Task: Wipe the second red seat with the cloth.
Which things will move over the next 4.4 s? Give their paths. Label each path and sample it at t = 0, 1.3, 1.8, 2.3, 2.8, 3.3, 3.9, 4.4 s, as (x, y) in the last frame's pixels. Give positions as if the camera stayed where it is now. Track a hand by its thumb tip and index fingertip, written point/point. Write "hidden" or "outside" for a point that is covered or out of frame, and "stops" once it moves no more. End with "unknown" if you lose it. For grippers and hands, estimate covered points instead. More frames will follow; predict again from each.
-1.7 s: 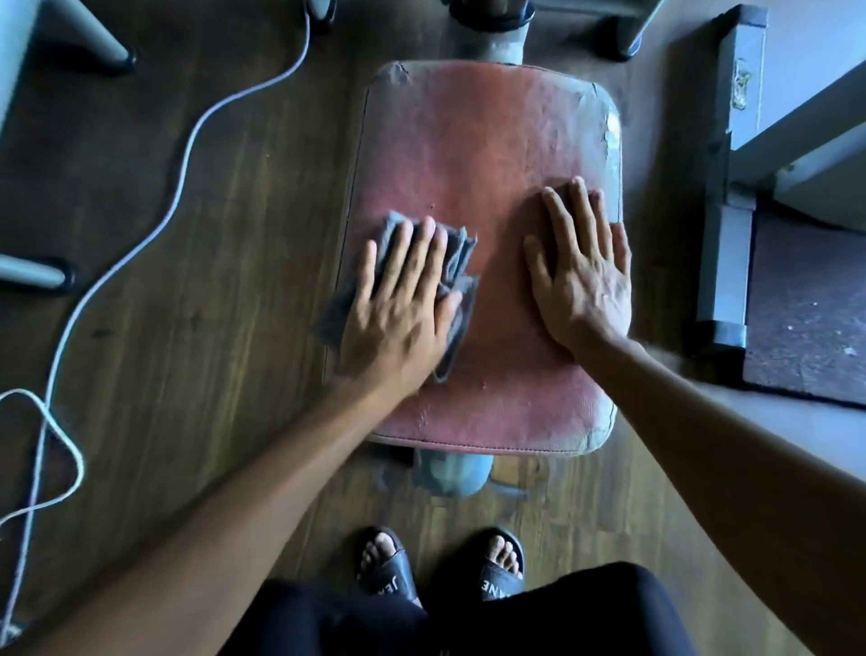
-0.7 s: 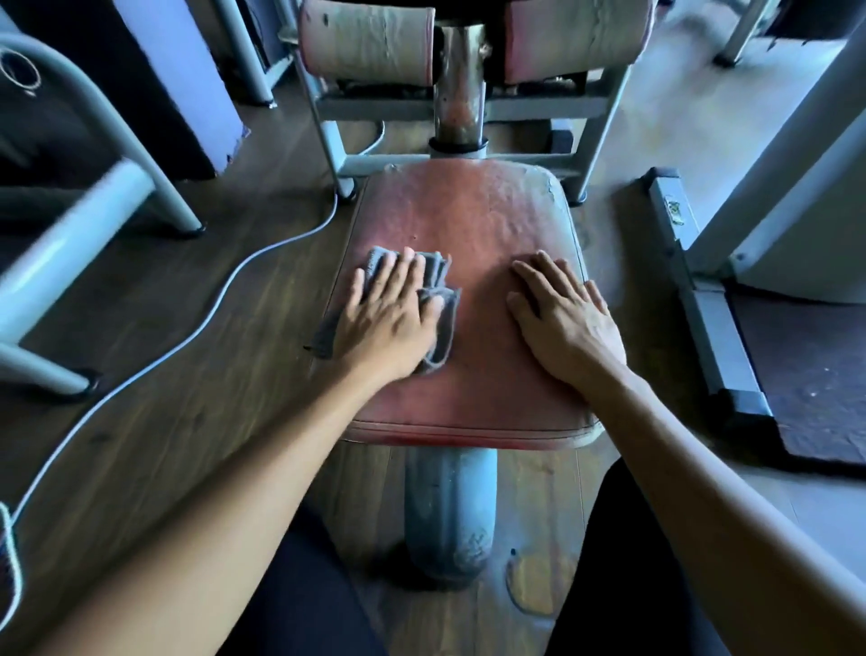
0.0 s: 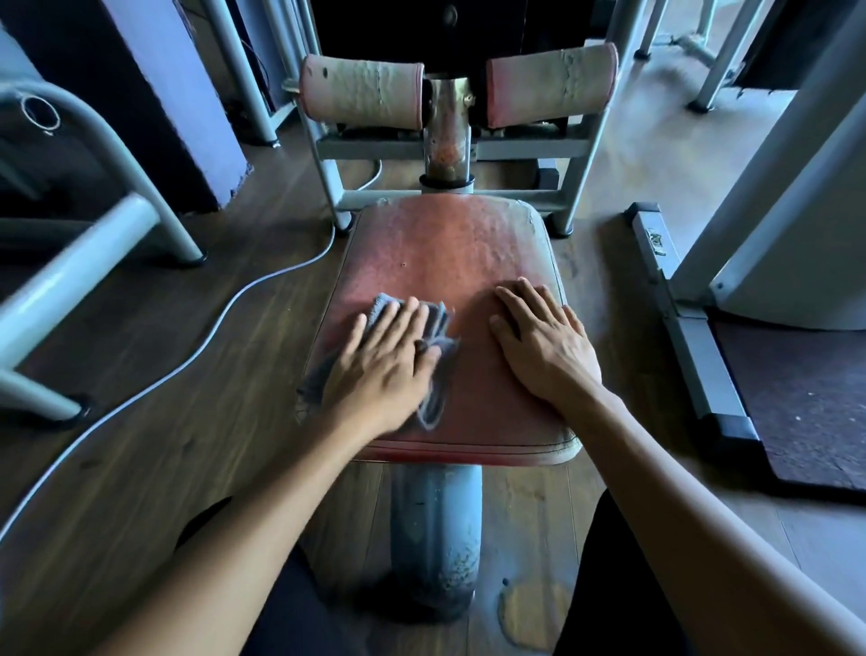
grey cleaning cloth: (392, 358) (369, 291) (393, 228) (383, 221) (371, 242) (368, 243) (348, 319) (351, 332)
left hand: (437, 344)/(421, 299) (397, 275)/(398, 237) (402, 210)/(396, 186) (375, 205)/(389, 210) (350, 219)/(378, 228) (347, 230)/(378, 236) (328, 293)/(347, 279) (321, 304)/(353, 295)
right hand: (496, 316)/(498, 285) (431, 271)/(422, 254) (410, 230)/(417, 216) (401, 237)/(416, 216) (389, 251)/(404, 227) (386, 253)/(405, 229) (385, 303)/(397, 275) (383, 304)/(395, 276)

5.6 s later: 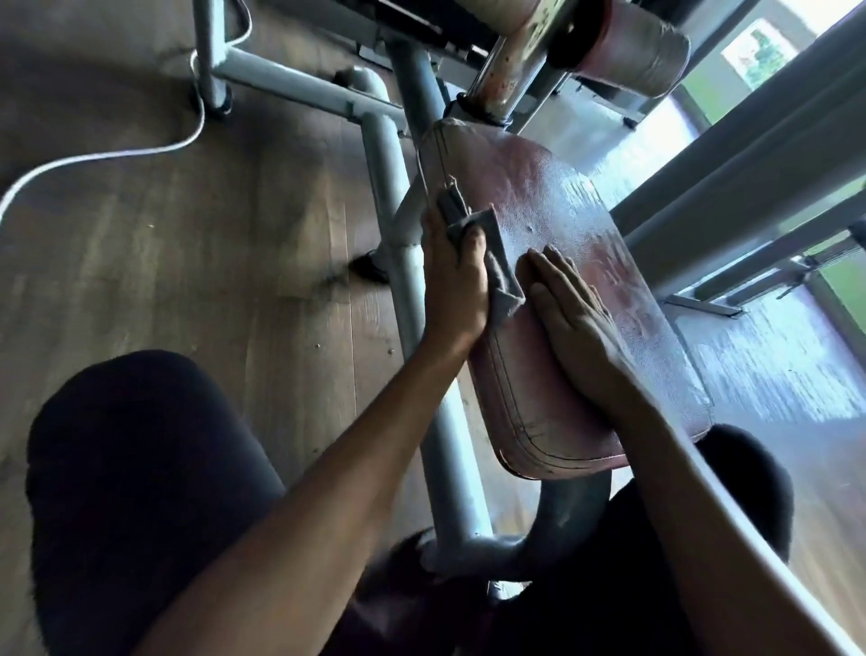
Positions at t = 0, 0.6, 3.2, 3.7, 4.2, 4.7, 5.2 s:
grey cleaning cloth: (484, 260) (514, 355) (562, 324) (608, 328) (607, 369) (546, 443) (567, 459)
left hand: (481, 230)/(452, 213) (504, 322)/(468, 289) (579, 229)/(580, 233) (571, 244)/(557, 232) (610, 285)/(625, 289) (643, 394)/(665, 388) (637, 406)/(673, 386)
right hand: (537, 284)/(533, 246) (540, 280)/(531, 247) (615, 268)/(621, 257) (596, 294)/(626, 268) (610, 332)/(631, 329) (581, 437)/(618, 470) (607, 466)/(646, 481)

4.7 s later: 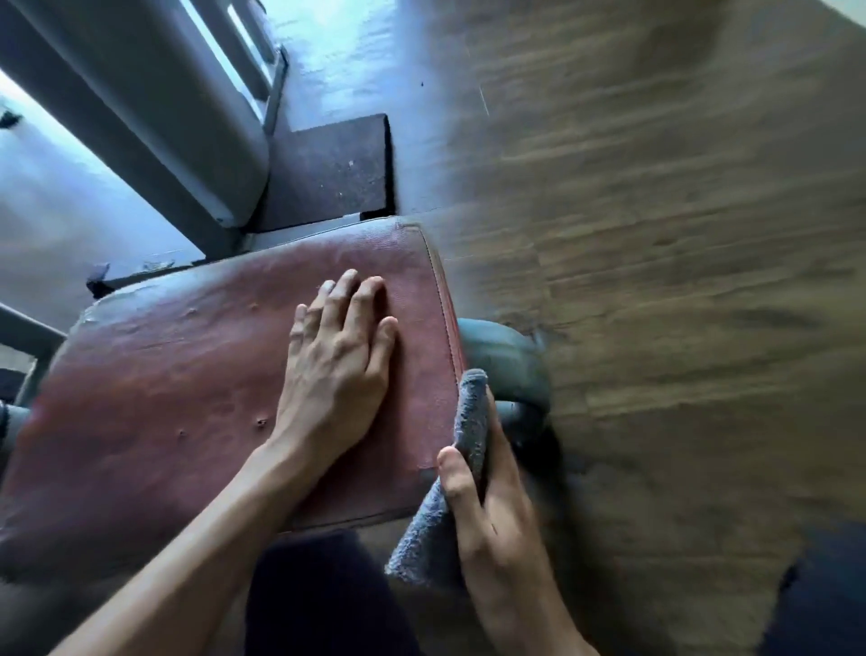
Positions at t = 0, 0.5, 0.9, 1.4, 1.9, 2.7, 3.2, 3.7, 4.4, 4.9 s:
grey cleaning cloth: (449, 484) (465, 464) (429, 367) (462, 471) (438, 393) (465, 479) (451, 402) (435, 299) (432, 293) (461, 448)
left hand: (389, 323)/(380, 279) (401, 320)/(379, 271) (410, 321)/(382, 269) stops
right hand: (444, 454)/(470, 382) (470, 421)/(480, 363) (446, 323)/(455, 284) (468, 413)/(475, 352) (452, 348)/(457, 304) (469, 423)/(470, 363) (454, 349)/(456, 303) (439, 265)/(433, 236) (437, 267)/(425, 242) (468, 409)/(469, 341)

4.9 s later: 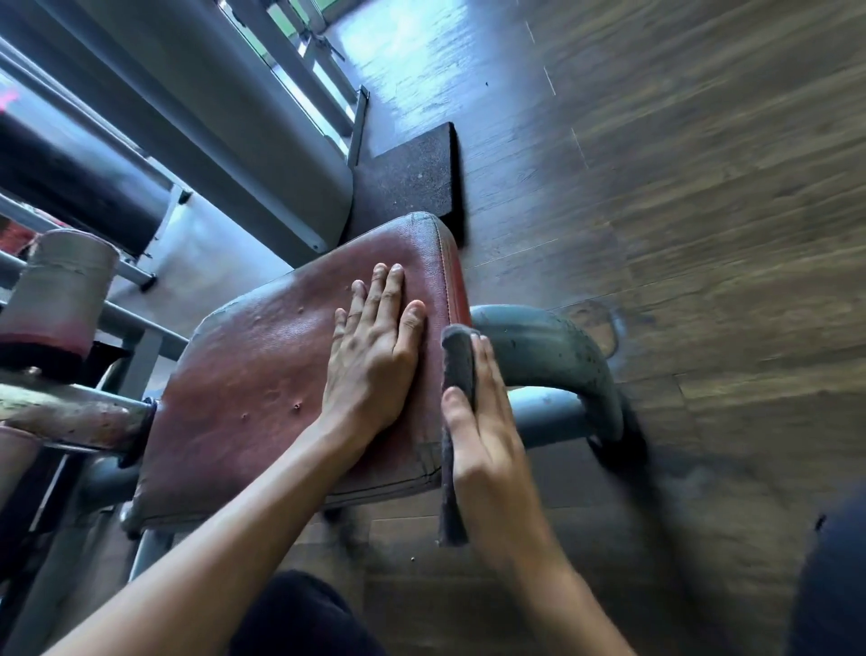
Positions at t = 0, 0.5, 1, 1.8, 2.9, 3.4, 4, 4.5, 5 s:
grey cleaning cloth: (456, 426) (459, 390) (457, 410) (457, 343) (438, 328) (367, 262) (353, 270) (354, 275) (353, 282)
left hand: (415, 305)/(395, 262) (412, 303)/(395, 259) (412, 307)/(396, 259) (412, 303)/(392, 259) (399, 297)/(389, 260) (278, 351)/(266, 328) (284, 372)/(260, 352) (344, 360)/(304, 371) (346, 357)/(303, 369)
right hand: (456, 386)/(468, 321) (450, 340)/(455, 286) (451, 369)/(458, 310) (448, 307)/(448, 270) (417, 307)/(444, 254) (313, 317)/(315, 288) (323, 331)/(310, 307) (349, 317)/(312, 316) (350, 313)/(305, 327)

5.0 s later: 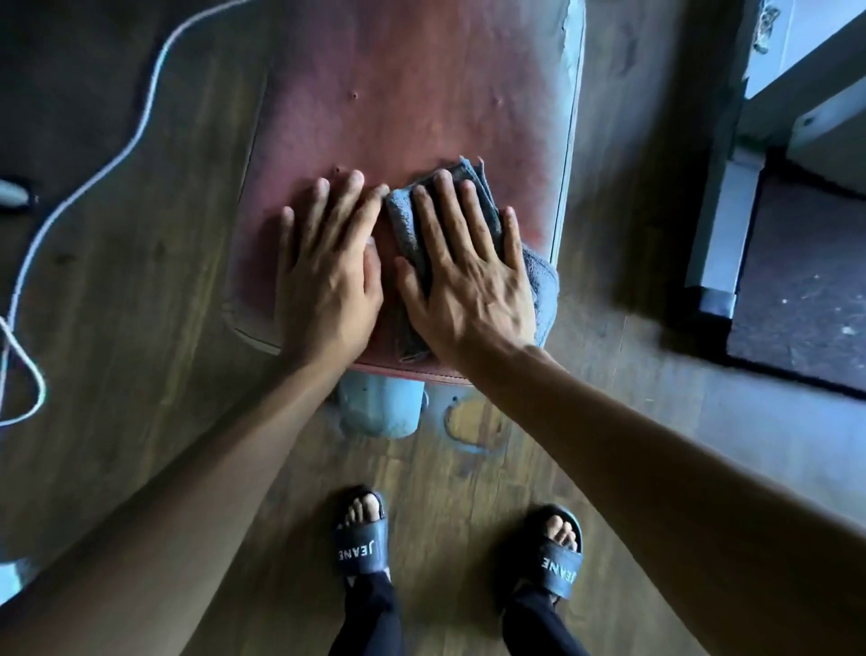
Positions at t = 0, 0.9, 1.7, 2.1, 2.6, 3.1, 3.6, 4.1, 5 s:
grey cleaning cloth: (467, 260) (516, 351) (536, 332) (530, 380) (545, 301) (538, 356) (544, 304) (536, 344) (533, 314)
left hand: (361, 241)/(371, 185) (368, 227)/(366, 180) (462, 233)/(462, 183) (463, 233)/(463, 183) (469, 232)/(466, 182) (487, 249)/(468, 184) (491, 248)/(470, 183) (476, 236)/(467, 183) (477, 235)/(468, 181)
right hand: (407, 255)/(429, 189) (503, 352)/(513, 288) (568, 315)/(563, 267) (553, 360)/(561, 309) (568, 281)/(542, 241) (558, 345)/(573, 290) (570, 292)/(559, 238) (559, 327)/(556, 269) (543, 304)/(568, 253)

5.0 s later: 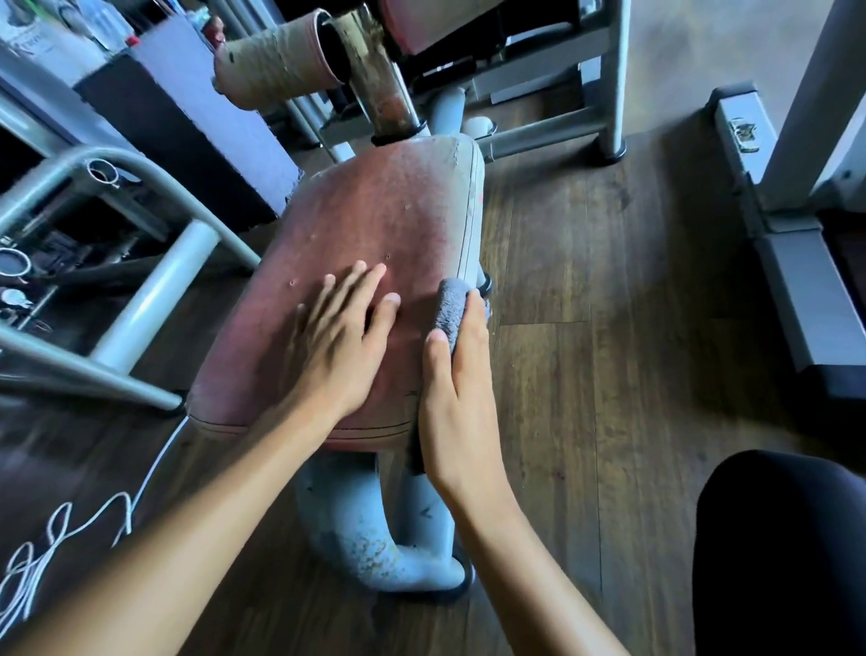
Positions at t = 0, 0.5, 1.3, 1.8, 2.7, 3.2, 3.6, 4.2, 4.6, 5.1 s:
grey cleaning cloth: (444, 352) (438, 385) (455, 282) (465, 215) (457, 231) (465, 175) (444, 352) (450, 301) (434, 376) (471, 199)
left hand: (387, 296)/(380, 260) (387, 295)/(381, 259) (407, 257)/(400, 222) (413, 256)/(403, 218) stops
right hand: (437, 331)/(469, 286) (431, 363)/(460, 307) (454, 256)/(476, 222) (465, 197)/(467, 169) (456, 214)/(475, 178) (459, 161)/(450, 144) (437, 336)/(468, 283) (443, 291)/(471, 245) (432, 357)/(470, 295) (457, 180)/(451, 174)

